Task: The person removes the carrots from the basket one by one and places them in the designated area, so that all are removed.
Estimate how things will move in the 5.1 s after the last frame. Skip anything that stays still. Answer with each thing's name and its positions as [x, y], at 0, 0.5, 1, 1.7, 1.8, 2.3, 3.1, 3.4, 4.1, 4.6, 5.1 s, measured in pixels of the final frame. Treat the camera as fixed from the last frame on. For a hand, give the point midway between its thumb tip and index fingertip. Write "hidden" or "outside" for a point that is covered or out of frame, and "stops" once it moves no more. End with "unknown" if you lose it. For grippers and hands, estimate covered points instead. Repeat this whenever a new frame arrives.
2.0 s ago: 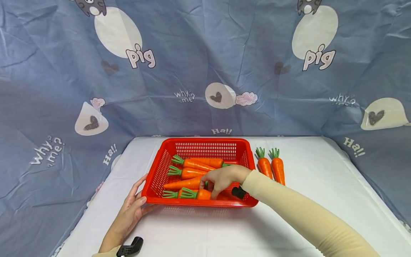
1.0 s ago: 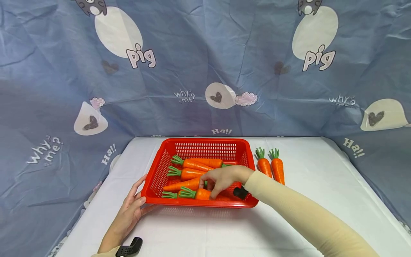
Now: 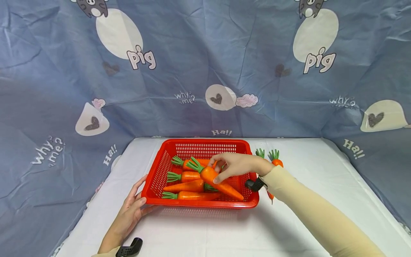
orange toy carrot with green top: [218, 182] [225, 174] [234, 165] [258, 162] [261, 162] [273, 162] [289, 161] [293, 163] [295, 170] [293, 173] [292, 176]
right hand: [208, 176] [215, 167] [225, 157] [251, 150] [254, 150] [266, 151] [285, 152] [288, 154] [290, 162] [289, 166] [288, 168]

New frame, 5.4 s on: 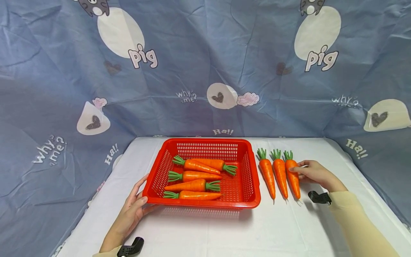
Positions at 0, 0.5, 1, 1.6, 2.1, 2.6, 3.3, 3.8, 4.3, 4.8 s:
right hand: [290, 168] [290, 168] [291, 169] [292, 166] [292, 158] [278, 145] [245, 135] [220, 140] [203, 144] [194, 151]

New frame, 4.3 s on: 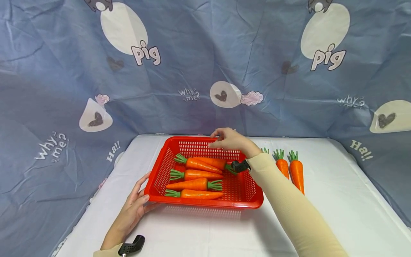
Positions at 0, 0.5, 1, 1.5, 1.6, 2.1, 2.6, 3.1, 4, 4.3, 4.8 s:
right hand: [206, 143] [196, 150] [195, 158] [192, 164] [192, 165] [195, 168] [196, 167] [195, 167] [196, 166] [195, 166] [193, 162]

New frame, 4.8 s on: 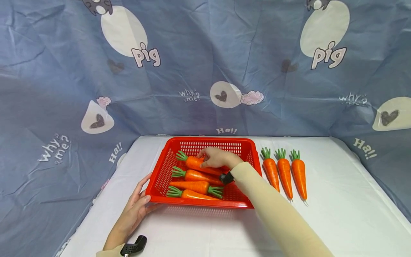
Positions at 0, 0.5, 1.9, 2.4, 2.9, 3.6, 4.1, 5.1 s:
orange toy carrot with green top: [202, 166] [203, 162] [214, 155] [220, 154] [228, 153] [241, 153] [251, 153] [274, 156]
right hand: [194, 163] [196, 158] [209, 151] [214, 149] [222, 147] [236, 147] [246, 146] [272, 149]

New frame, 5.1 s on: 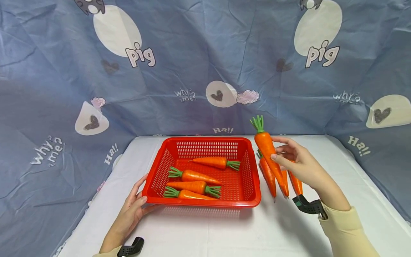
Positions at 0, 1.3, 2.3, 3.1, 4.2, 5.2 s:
orange toy carrot with green top: [270, 155] [299, 158] [310, 166] [311, 172] [311, 177] [310, 177]
right hand: [267, 148] [297, 152] [306, 160] [310, 167] [310, 170] [309, 171]

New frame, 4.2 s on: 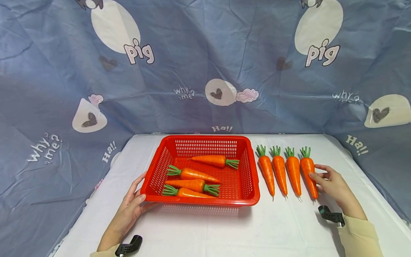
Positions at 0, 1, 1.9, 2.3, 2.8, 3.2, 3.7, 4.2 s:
right hand: [308, 169] [307, 170] [306, 170] [307, 169] [305, 163] [297, 155] [282, 146] [262, 143]

